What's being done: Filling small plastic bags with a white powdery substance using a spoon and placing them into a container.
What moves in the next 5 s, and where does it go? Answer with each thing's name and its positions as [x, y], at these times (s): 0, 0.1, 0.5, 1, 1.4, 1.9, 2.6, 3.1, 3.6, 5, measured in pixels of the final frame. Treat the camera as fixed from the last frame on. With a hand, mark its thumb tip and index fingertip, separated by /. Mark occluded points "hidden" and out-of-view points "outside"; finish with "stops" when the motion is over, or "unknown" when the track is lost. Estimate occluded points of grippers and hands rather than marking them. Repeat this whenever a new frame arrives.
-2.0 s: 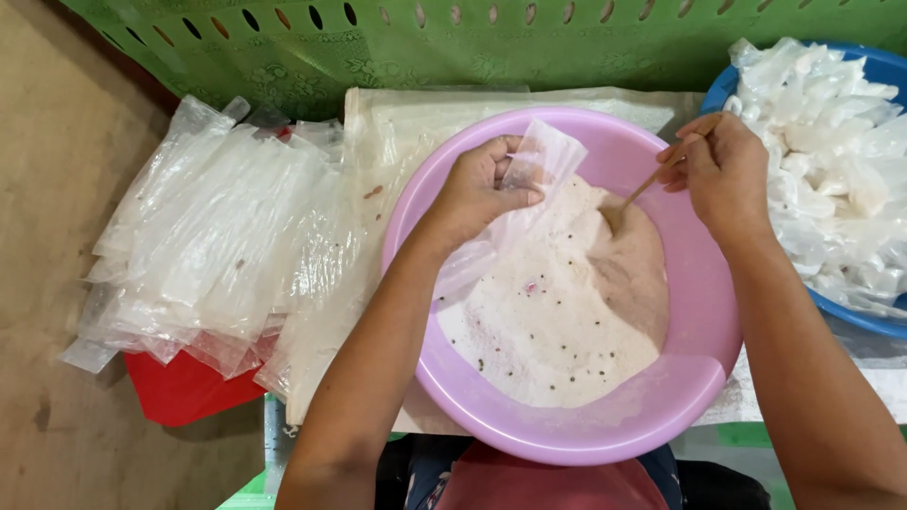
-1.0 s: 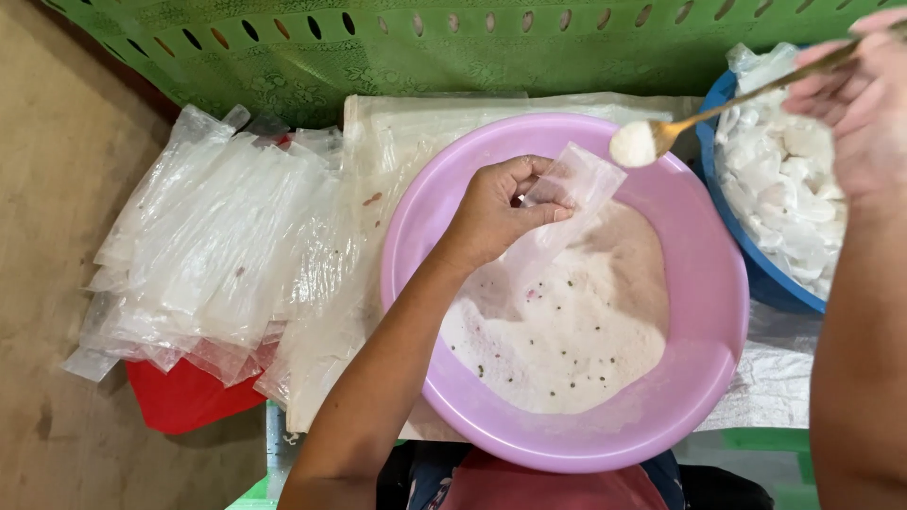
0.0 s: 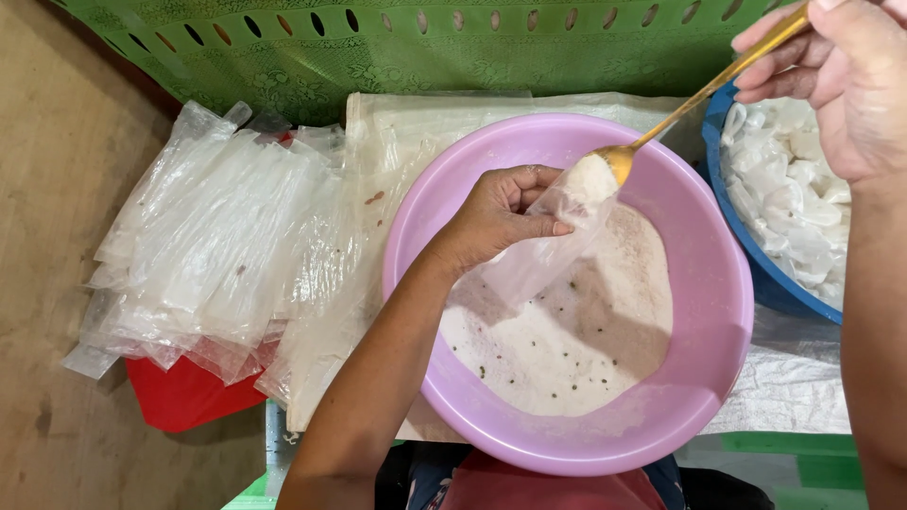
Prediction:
long gold spoon: [694, 96] [684, 101] [681, 113] [669, 135] [698, 112] [595, 292] [707, 120] [681, 98] [673, 246] [627, 211]
small clear plastic bag: [546, 248] [543, 250] [539, 254] [532, 263] [522, 253] [522, 238] [525, 245] [524, 236] [521, 227] [561, 224]
left hand: [570, 234]/[579, 184] [570, 237]/[580, 188] [552, 241]/[574, 223] [558, 238]/[582, 200] [554, 228]/[568, 183] [543, 209]/[559, 179] [547, 200]/[557, 194] [542, 185]/[558, 191] [535, 175]/[549, 181] [579, 216]/[568, 213]
right hand: [818, 1]/[765, 39] outside/[760, 36] [790, 7]/[778, 28] [777, 4]/[744, 38] [873, 25]/[783, 54] [626, 247]/[611, 247] [820, 53]/[812, 44] [787, 22]/[770, 20] [661, 177]/[640, 183] [627, 169]/[626, 173]

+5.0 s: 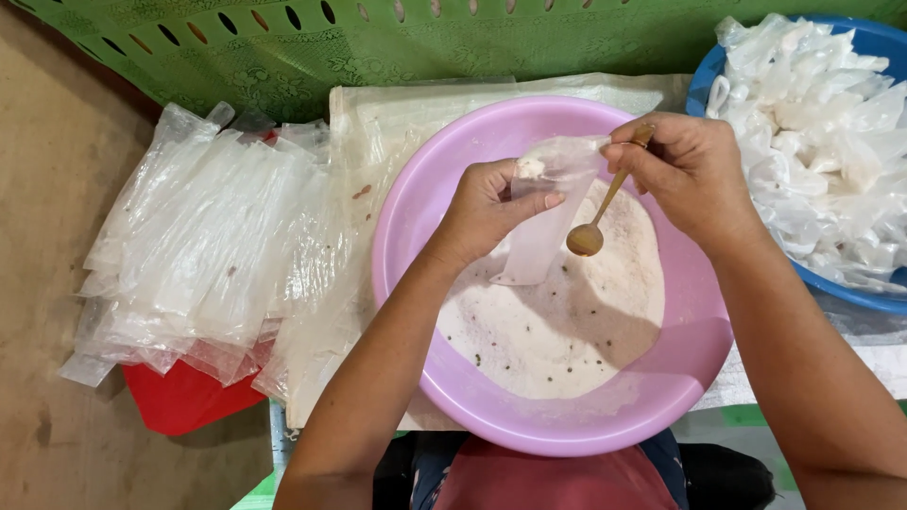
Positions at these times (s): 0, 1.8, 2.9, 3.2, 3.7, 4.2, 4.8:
long gold spoon: [611, 193] [646, 204] [701, 84] [624, 195] [711, 58] [655, 127] [562, 240]
small clear plastic bag: [546, 210] [544, 204] [544, 203] [546, 206] [545, 206] [535, 227] [529, 202]
left hand: [562, 201]/[552, 199] [549, 185]/[512, 194] [546, 181]/[503, 192] [552, 193]/[546, 158] [552, 192]/[545, 162] [539, 188]/[554, 148] [525, 174]/[533, 134]
right hand: [608, 150]/[608, 154] [665, 136]/[649, 158] outside/[745, 25] [653, 129]/[640, 151] outside unknown

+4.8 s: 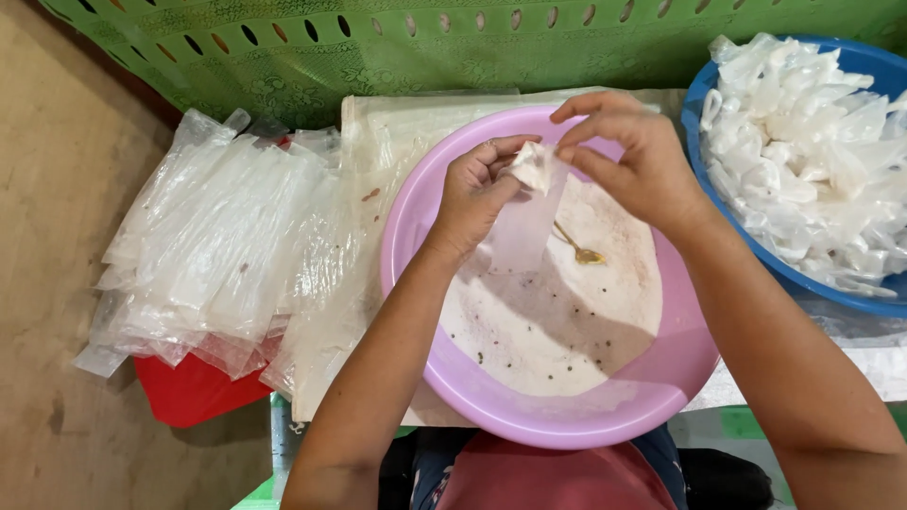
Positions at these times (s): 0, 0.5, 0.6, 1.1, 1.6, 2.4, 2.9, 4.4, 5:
small clear plastic bag: [529, 203] [549, 172] [552, 174] [545, 180] [556, 131] [563, 99] [569, 152] [525, 145] [523, 147]
left hand: [525, 177]/[533, 140] [530, 149]/[530, 90] [526, 156]/[555, 91] [511, 168]/[520, 154] [529, 80]/[525, 83] [549, 171]/[559, 189] [540, 197]/[519, 214] [520, 142]/[523, 128] [529, 129]/[539, 145]
right hand: [559, 154]/[558, 151] [587, 115]/[591, 119] [591, 115]/[597, 119] [592, 131]/[594, 132] [617, 84]/[625, 83] [637, 24]/[626, 35] [606, 87]/[597, 115] [531, 160]/[532, 143] [543, 157]/[534, 145]

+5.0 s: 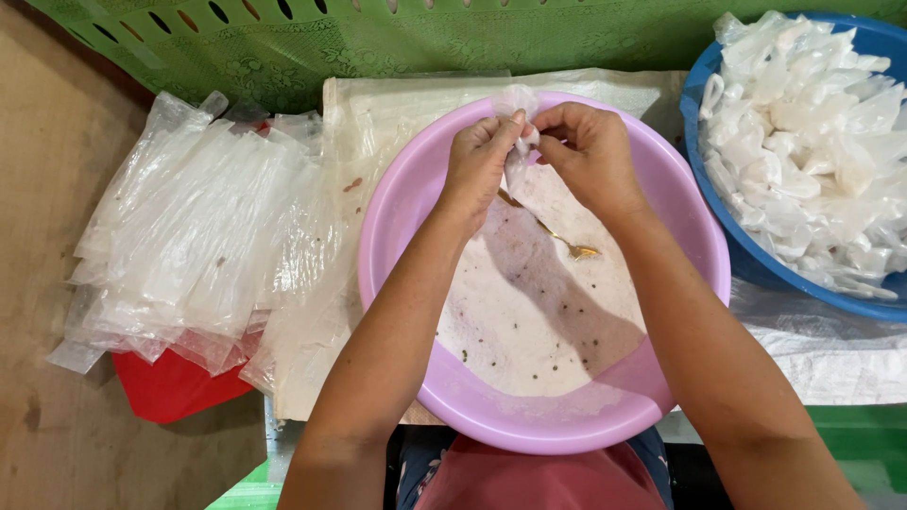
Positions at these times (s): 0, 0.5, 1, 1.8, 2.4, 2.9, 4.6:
long gold spoon: [544, 225] [544, 225] [544, 225] [528, 203] [612, 172] [571, 185] [724, 81]
small clear plastic bag: [517, 135] [555, 120] hidden hidden hidden hidden hidden
small clear plastic bag: hidden hidden hidden [233, 150] [399, 91] [515, 171] [524, 199]
left hand: [524, 115]/[535, 133] [550, 163]/[543, 133] [520, 226]/[520, 188] [258, 168]/[255, 169] [388, 47]/[394, 74] [548, 186]/[539, 165] [553, 185]/[539, 135]
right hand: [539, 145]/[529, 132] [577, 113]/[579, 122] unknown

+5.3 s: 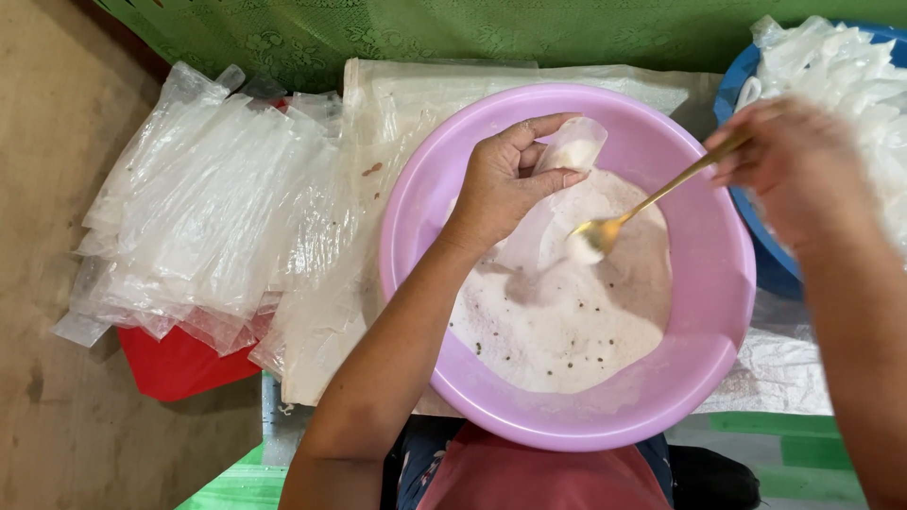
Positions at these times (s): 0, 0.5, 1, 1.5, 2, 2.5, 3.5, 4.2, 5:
long gold spoon: [663, 190] [707, 61] [717, 107] [586, 230] stops
small clear plastic bag: [548, 195] [552, 194] [547, 193] [552, 176] [609, 90] [640, 109] [546, 171] [536, 146] [546, 145]
left hand: [582, 177]/[576, 116] [589, 188]/[580, 108] [583, 164]/[573, 98] [585, 164]/[573, 101] [586, 164]/[596, 174] [574, 202]/[573, 212] [554, 160]/[543, 156] [528, 150]/[536, 139] [559, 150]/[559, 147]
right hand: [756, 117]/[739, 125] [890, 11]/[828, 11] [796, 26]/[749, 61] [592, 110]/[590, 114] outside [591, 110]/[576, 147] [574, 145]/[564, 137] [538, 173]/[559, 98] [569, 155]/[593, 82]

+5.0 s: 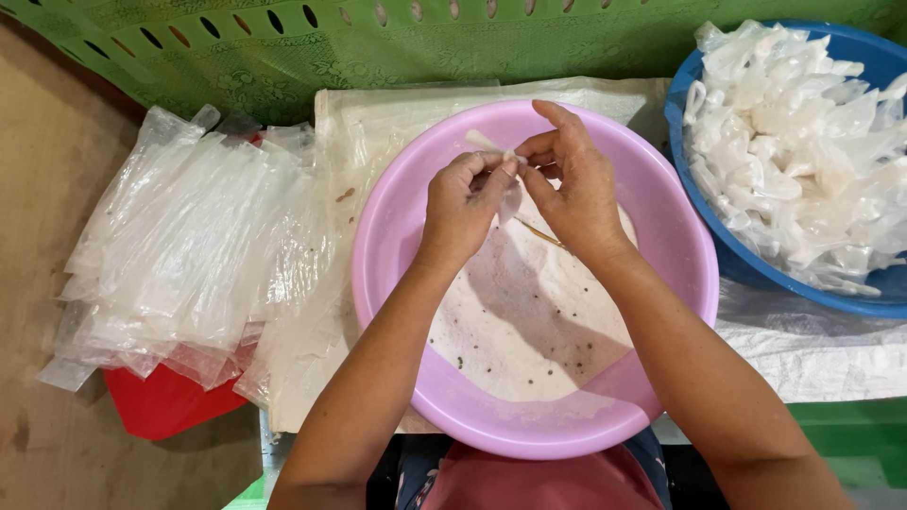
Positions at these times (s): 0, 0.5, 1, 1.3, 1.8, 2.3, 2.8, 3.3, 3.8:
long gold spoon: [543, 235] [543, 235] [543, 235] [543, 235] [549, 246] [575, 240] [606, 246] [593, 245] [578, 198]
small clear plastic bag: [505, 163] [503, 160] [776, 127] hidden hidden hidden hidden hidden hidden
small clear plastic bag: hidden hidden hidden hidden hidden hidden [164, 146] [172, 94] [492, 134]
left hand: [517, 168]/[517, 164] [522, 188]/[500, 177] [532, 211]/[523, 172] [495, 213]/[503, 198] [490, 198]/[491, 189] [255, 134]/[261, 120] [186, 155]/[191, 157] [165, 43]/[151, 42] [494, 127]/[487, 127]
right hand: [528, 171]/[540, 102] [531, 174]/[537, 99] [768, 110]/[762, 86] [647, 165]/[630, 141] [503, 202]/[505, 195] [642, 212]/[624, 199] [645, 256]/[635, 249] [631, 242]/[618, 238] [610, 159]/[594, 163]

